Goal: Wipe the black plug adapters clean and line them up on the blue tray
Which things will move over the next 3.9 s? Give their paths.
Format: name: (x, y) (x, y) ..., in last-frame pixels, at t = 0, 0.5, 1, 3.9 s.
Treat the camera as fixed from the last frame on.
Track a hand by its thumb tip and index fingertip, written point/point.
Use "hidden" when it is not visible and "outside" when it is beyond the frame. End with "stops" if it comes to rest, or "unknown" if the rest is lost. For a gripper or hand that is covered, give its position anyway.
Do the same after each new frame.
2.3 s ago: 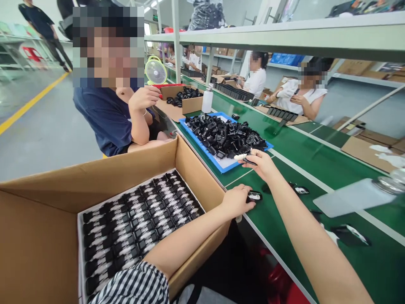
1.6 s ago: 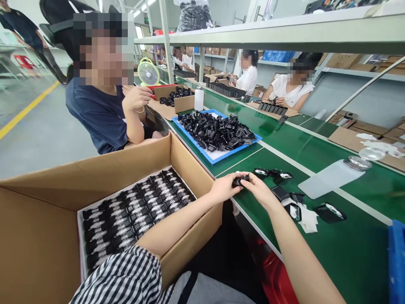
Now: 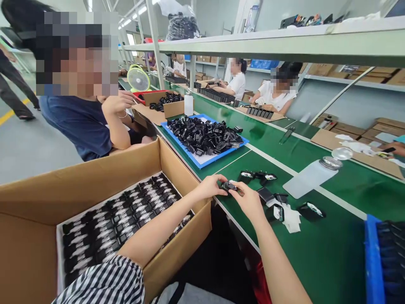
black plug cap with prongs: (232, 185) (228, 184) (230, 184) (225, 181)
black adapter body with white insides: (278, 213) (278, 213) (278, 213) (253, 185)
right hand: (231, 189)/(229, 185) (229, 188)/(225, 181) (228, 191)/(228, 188) (239, 182)/(248, 174)

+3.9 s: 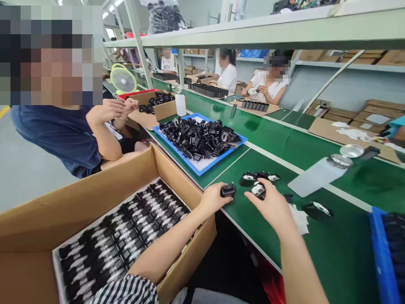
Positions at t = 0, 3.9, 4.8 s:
black adapter body with white insides: (228, 193) (248, 197) (238, 199)
black plug cap with prongs: (228, 187) (252, 195) (245, 198)
black adapter body with white insides: (258, 191) hidden (286, 218)
left hand: (232, 199)/(228, 189) (247, 202)/(247, 201) (242, 205)/(244, 193)

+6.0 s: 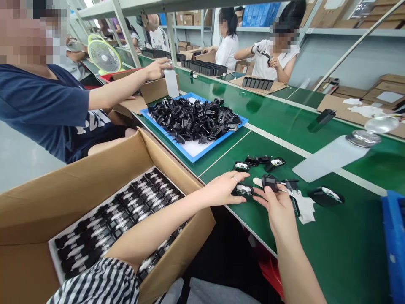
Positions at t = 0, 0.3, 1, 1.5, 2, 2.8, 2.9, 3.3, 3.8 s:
black adapter body with white insides: (244, 191) (247, 190) (243, 192) (244, 192) (249, 190) (248, 194) (247, 195) (331, 243) outside
black plug cap with prongs: (270, 182) (270, 183) (259, 185) (247, 188) (250, 187) (249, 191) (248, 192) (336, 242) outside
left hand: (244, 201)/(250, 177) (246, 198)/(251, 199) (218, 182)/(230, 174) (241, 196)/(245, 185) (240, 197)/(237, 188) (243, 205)/(238, 192) (240, 204)/(236, 193) (216, 189)/(218, 187) (210, 183)/(207, 180)
right hand: (266, 183)/(267, 182) (266, 184)/(267, 182) (258, 189)/(256, 181) (248, 193)/(244, 181) (246, 193)/(242, 188) (245, 197)/(246, 194) (242, 197)/(242, 191) unknown

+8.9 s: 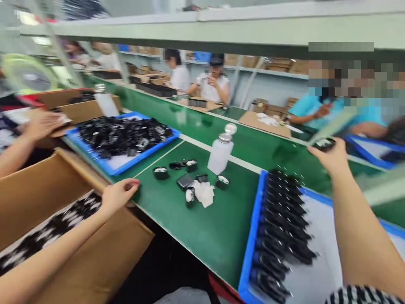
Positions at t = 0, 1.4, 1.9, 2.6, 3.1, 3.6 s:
black adapter body with white insides: (190, 197) (190, 197) (188, 197) (176, 205) stops
black adapter body with white insides: hidden (302, 286) (199, 225) (187, 212) stops
left hand: (135, 181)/(138, 181) (163, 207)/(167, 205) (185, 208)/(195, 187) (170, 212)/(178, 192) (171, 213)/(176, 202) (121, 154)/(124, 152)

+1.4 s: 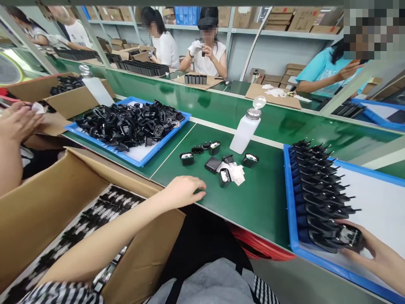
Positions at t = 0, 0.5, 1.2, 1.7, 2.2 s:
black adapter body with white insides: (224, 177) (222, 179) (212, 188) stops
black adapter body with white insides: (349, 237) (250, 203) (226, 193) (225, 195) (224, 196)
left hand: (204, 192)/(204, 190) (221, 190)/(226, 169) (210, 196)/(211, 176) (210, 196)/(211, 186) (141, 146)/(141, 144)
right hand: (333, 239)/(333, 220) (241, 211)/(248, 193) (217, 202)/(231, 178) (215, 196)/(223, 177) (218, 201)/(228, 182)

